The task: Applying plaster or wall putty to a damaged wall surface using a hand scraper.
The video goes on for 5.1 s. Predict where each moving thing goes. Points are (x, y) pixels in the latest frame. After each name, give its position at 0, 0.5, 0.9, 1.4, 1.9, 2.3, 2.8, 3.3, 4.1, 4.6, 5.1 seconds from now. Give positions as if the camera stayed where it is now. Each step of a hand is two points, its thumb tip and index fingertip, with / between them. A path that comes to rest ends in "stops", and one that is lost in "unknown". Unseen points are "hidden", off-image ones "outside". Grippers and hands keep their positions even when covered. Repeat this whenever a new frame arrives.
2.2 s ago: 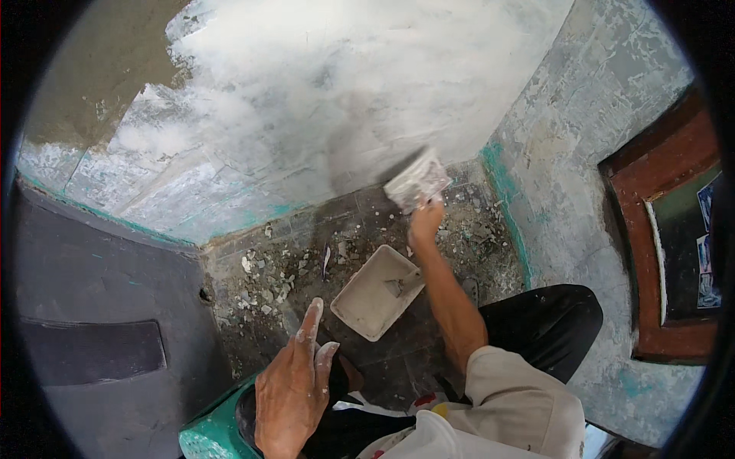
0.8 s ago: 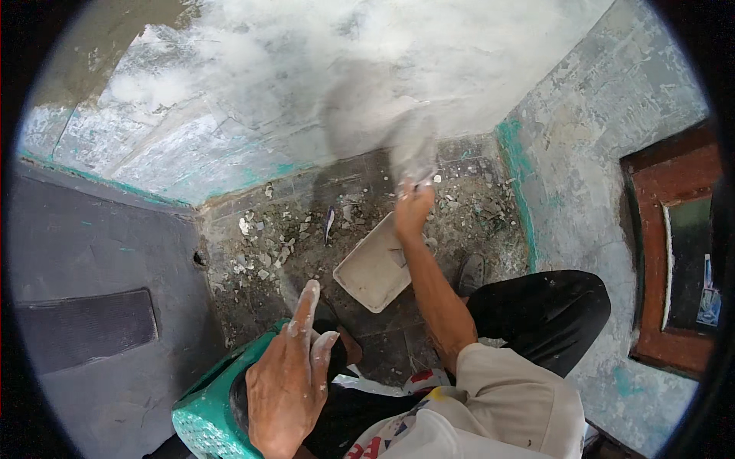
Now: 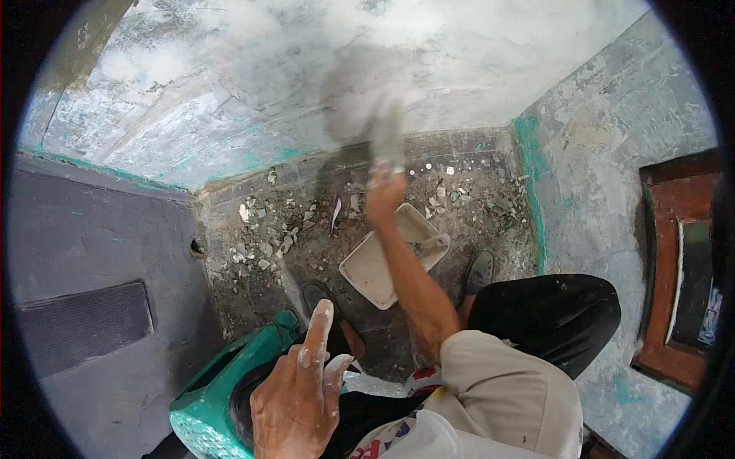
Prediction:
plaster-covered white and red flat scraper: (386, 138) (351, 157) (397, 150) (367, 167) (309, 193) (344, 228) (345, 133) (336, 85) (330, 128) (315, 139) (315, 126)
left hand: (336, 365)/(309, 308) (345, 361)/(324, 304) (354, 353)/(338, 298) (347, 360)/(319, 305) (352, 279)/(340, 248) (346, 244)/(355, 232) (331, 135)/(341, 137) (308, 78)/(322, 76) (313, 132)/(325, 130) (306, 152)/(317, 149) (295, 128)/(309, 127)
right hand: (384, 161)/(384, 157) (357, 165)/(355, 164) (419, 168)/(414, 154) (389, 178)/(382, 169) (376, 239)/(355, 221) (501, 268)/(482, 241) (607, 262)/(593, 229) (611, 269)/(597, 236) (598, 279)/(580, 252) (593, 289)/(580, 262) (591, 283)/(575, 257)

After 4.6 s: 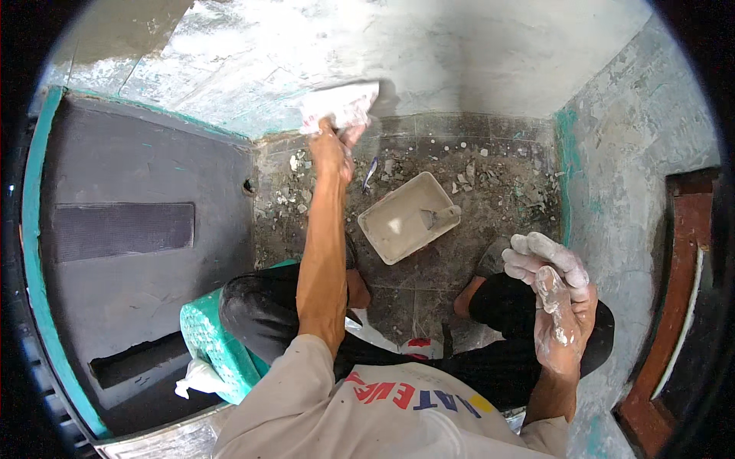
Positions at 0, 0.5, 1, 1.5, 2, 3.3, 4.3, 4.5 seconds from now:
plaster-covered white and red flat scraper: (340, 107) (353, 97) (334, 99) (369, 124) (355, 102) (401, 96) (387, 118) (385, 107)
left hand: (331, 117)/(343, 116) (334, 97)/(348, 98) (323, 109)/(340, 108) (360, 125)/(367, 125) (341, 103)/(352, 102) (386, 93)/(398, 92) (381, 117)/(387, 116) (377, 106)/(383, 106)
right hand: (546, 271)/(537, 238) (546, 264)/(537, 234) (544, 274)/(532, 243) (540, 257)/(530, 238) (539, 263)/(528, 237) (545, 273)/(533, 248) stops

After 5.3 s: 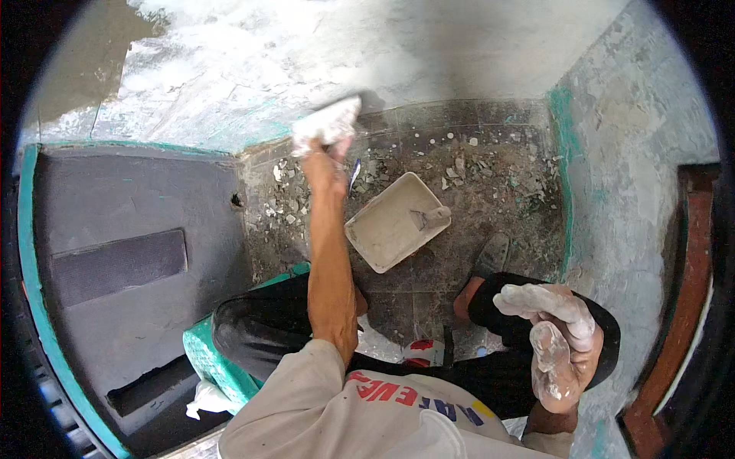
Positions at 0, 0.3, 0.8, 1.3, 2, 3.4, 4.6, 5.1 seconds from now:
plaster-covered white and red flat scraper: (326, 124) (352, 125) (332, 85) (339, 92) (477, 192) (332, 90) (333, 101) (479, 52)
left hand: (321, 134)/(329, 127) (346, 131)/(350, 127) (305, 89)/(320, 87) (344, 128)/(358, 120) (390, 306)/(387, 271) (272, 282)/(252, 238) (282, 282)/(265, 236) (292, 279)/(277, 232)
right hand: (541, 332)/(532, 294) (542, 309)/(530, 277) (540, 313)/(526, 277) (527, 291)/(520, 244) (487, 202)/(472, 192) (326, 93)/(326, 91) (351, 114)/(345, 108) (434, 71)/(445, 70)

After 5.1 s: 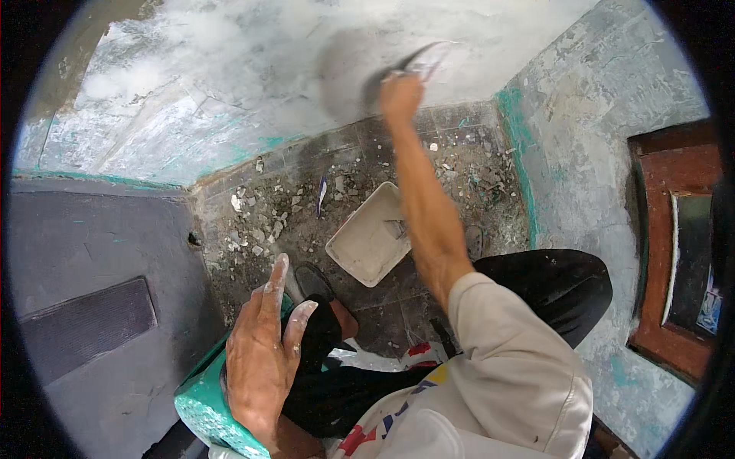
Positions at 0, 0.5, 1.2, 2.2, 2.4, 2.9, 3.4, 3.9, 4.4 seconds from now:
plaster-covered white and red flat scraper: (425, 62) (455, 81) (448, 83) (438, 60) (482, 88) (386, 93) (323, 84) (446, 79) (299, 165)
left hand: (304, 311)/(276, 262) (316, 309)/(290, 259) (315, 323)/(291, 272) (316, 322)/(292, 272) (330, 319)/(307, 267) (339, 316)/(319, 263) (334, 329)/(309, 274) (318, 341)/(284, 287) (327, 317)/(302, 286)
right hand: (383, 83)/(392, 82) (441, 98)/(445, 103) (433, 106)/(441, 104) (438, 70)/(443, 74) (476, 102)/(479, 108) (404, 114)/(404, 111) (313, 117)/(321, 102) (436, 95)/(438, 98) (330, 166)/(321, 162)

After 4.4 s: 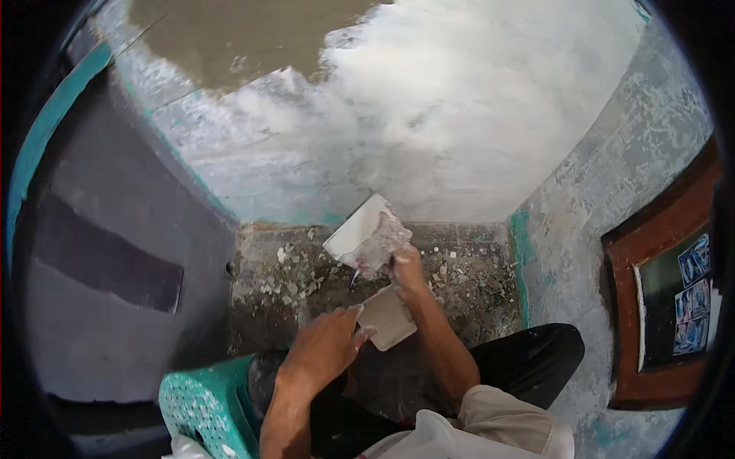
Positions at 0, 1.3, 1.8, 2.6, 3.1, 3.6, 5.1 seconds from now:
plaster-covered white and red flat scraper: (367, 235) (365, 88) (313, 125) (325, 84) (321, 86) (319, 89) (401, 91)
left hand: (372, 332)/(357, 310) (374, 350)/(358, 311) (369, 349)/(354, 313) (377, 350)/(363, 311) (378, 350)/(362, 310) (382, 348)/(367, 308) (376, 347)/(363, 305)
right hand: (389, 242)/(383, 239) (368, 132)/(362, 100) (326, 151)/(313, 121) (335, 114)/(309, 95) (337, 121)/(311, 102) (330, 118)/(304, 99) (419, 126)/(407, 99)

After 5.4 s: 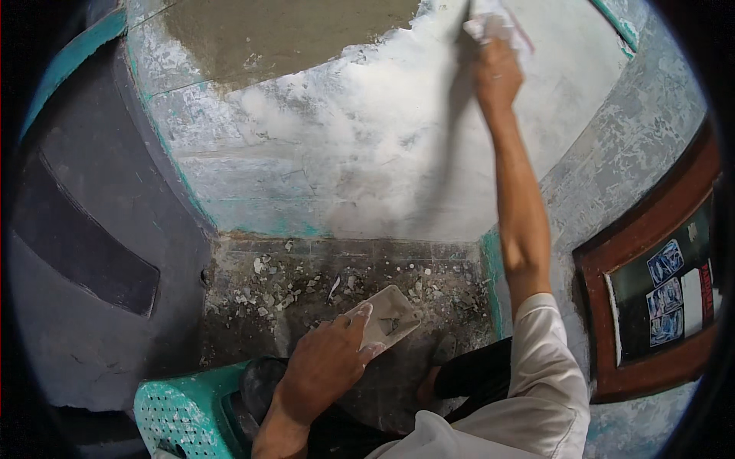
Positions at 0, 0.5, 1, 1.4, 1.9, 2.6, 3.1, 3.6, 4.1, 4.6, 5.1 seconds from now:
plaster-covered white and red flat scraper: (496, 25) (422, 130) (466, 94) (502, 112) (499, 112) (531, 164) (544, 178) (505, 152) (403, 104) (508, 57) (468, 230)
left hand: (376, 348)/(364, 306) (374, 343)/(356, 307) (375, 339)/(356, 306) (369, 339)/(351, 308) (362, 339)/(344, 312) (369, 340)/(352, 309) (365, 339)/(346, 308) (378, 337)/(361, 306) (378, 336)/(364, 310) (380, 340)/(370, 311) (334, 325)/(325, 324)
right hand: (482, 51)/(488, 22) (442, 166)/(433, 144) (449, 122)/(456, 100) (514, 145)/(510, 127) (491, 141)/(491, 120) (523, 178)/(529, 173) (529, 190)/(529, 190) (500, 173)/(501, 168) (421, 129)/(420, 117) (482, 68)/(489, 55) (456, 229)/(460, 225)

